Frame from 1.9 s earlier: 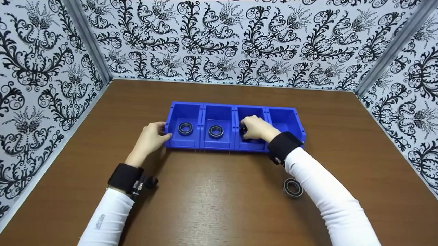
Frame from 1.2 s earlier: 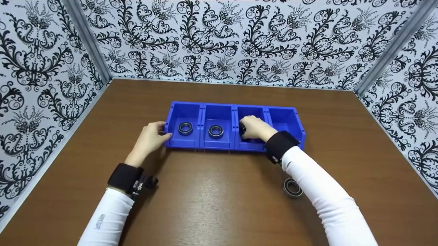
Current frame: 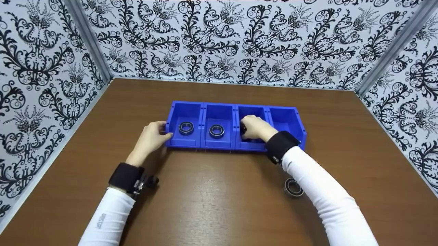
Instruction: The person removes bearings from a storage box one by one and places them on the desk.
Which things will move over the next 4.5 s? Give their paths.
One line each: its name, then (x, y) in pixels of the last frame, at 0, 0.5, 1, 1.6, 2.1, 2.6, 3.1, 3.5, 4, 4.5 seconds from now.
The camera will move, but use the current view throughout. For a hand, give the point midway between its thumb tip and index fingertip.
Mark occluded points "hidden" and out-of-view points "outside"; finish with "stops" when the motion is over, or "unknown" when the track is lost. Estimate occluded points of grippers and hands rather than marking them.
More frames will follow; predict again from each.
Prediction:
black and silver ball bearing: (248, 131) (249, 130) (249, 128) (249, 126) (250, 123) (251, 120) (253, 120) (254, 120) (255, 122) (255, 125)
right hand: (247, 136) (246, 135) (247, 134) (247, 131) (246, 128) (247, 125) (249, 124) (249, 124) (250, 126) (250, 130)

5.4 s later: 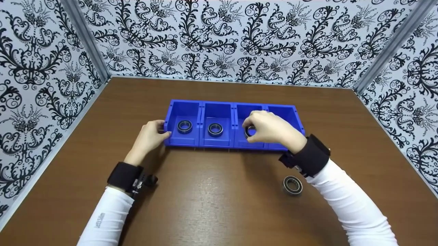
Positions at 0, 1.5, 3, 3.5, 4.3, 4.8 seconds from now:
black and silver ball bearing: (253, 131) (254, 147) (252, 168) (251, 174) (250, 182) (251, 183)
right hand: (250, 138) (251, 152) (250, 173) (250, 179) (249, 188) (249, 190)

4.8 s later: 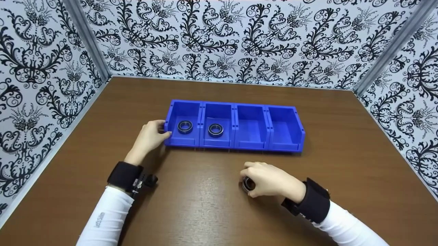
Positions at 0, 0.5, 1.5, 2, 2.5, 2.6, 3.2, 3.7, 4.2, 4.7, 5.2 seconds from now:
right hand: (249, 190) (248, 190) (249, 189) (248, 190) (249, 190) (249, 190) (247, 183) (251, 171) (260, 160) (274, 151) (290, 140)

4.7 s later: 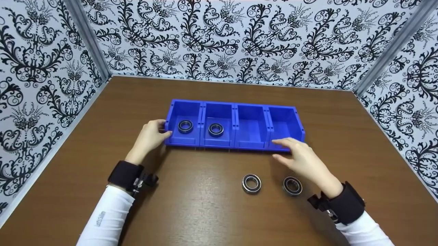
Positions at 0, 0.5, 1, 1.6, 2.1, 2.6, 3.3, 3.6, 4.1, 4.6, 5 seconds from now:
right hand: (274, 151) (290, 140) (300, 136) (303, 134) (301, 135) stops

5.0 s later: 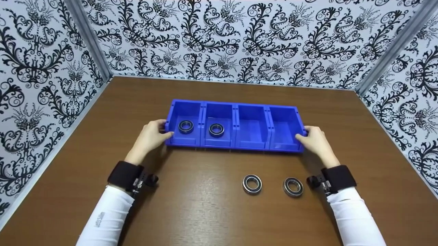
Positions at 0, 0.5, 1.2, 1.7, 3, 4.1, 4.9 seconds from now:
left hand: (171, 128) (171, 129) (171, 127) (172, 123) (202, 121) (221, 125) (226, 129)

